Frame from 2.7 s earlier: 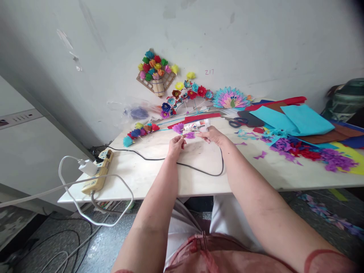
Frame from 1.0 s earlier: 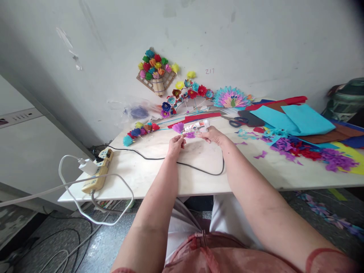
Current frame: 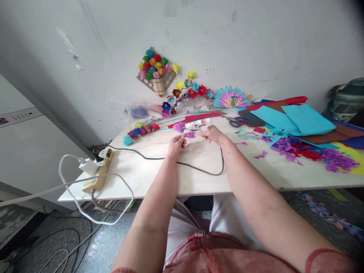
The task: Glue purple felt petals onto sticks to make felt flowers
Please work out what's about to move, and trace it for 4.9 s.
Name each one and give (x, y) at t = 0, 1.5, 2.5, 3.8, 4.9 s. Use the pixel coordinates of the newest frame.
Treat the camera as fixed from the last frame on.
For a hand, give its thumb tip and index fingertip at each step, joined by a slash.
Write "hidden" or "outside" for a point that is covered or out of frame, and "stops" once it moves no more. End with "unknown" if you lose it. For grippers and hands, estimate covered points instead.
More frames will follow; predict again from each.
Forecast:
white hot glue gun: (200, 124) (206, 123) (215, 135) stops
right hand: (197, 134)/(203, 136) (208, 131)/(209, 129) (196, 139)/(192, 138) (193, 132)/(189, 131) (193, 132)/(189, 130)

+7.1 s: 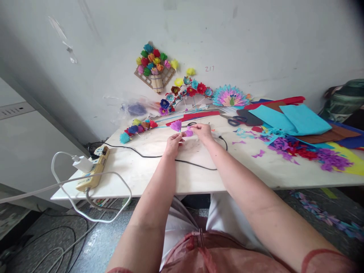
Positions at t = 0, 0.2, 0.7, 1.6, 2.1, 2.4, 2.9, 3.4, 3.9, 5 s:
purple felt flower on a stick: (177, 126) (178, 126) (181, 127) (184, 128) stops
left hand: (183, 133)/(186, 134) (185, 133)/(186, 135) (187, 134)/(188, 137) (190, 135)/(190, 140) (190, 136)/(191, 140) (190, 136)/(191, 139) (190, 136)/(192, 139) (190, 136)/(191, 138) (190, 135)/(191, 139) (191, 136)/(189, 142)

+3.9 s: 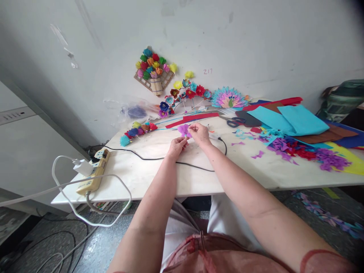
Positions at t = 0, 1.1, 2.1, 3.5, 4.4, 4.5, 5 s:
white hot glue gun: (213, 135) (213, 135) (213, 135) (213, 135) (213, 135) (213, 135) (204, 135)

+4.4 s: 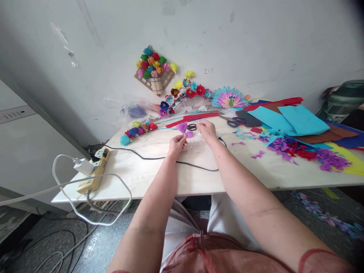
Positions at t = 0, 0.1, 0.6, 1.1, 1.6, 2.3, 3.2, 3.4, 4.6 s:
white hot glue gun: (202, 136) (202, 136) (204, 135) (205, 133) (203, 123) (198, 122) (196, 124) (195, 125) (197, 121)

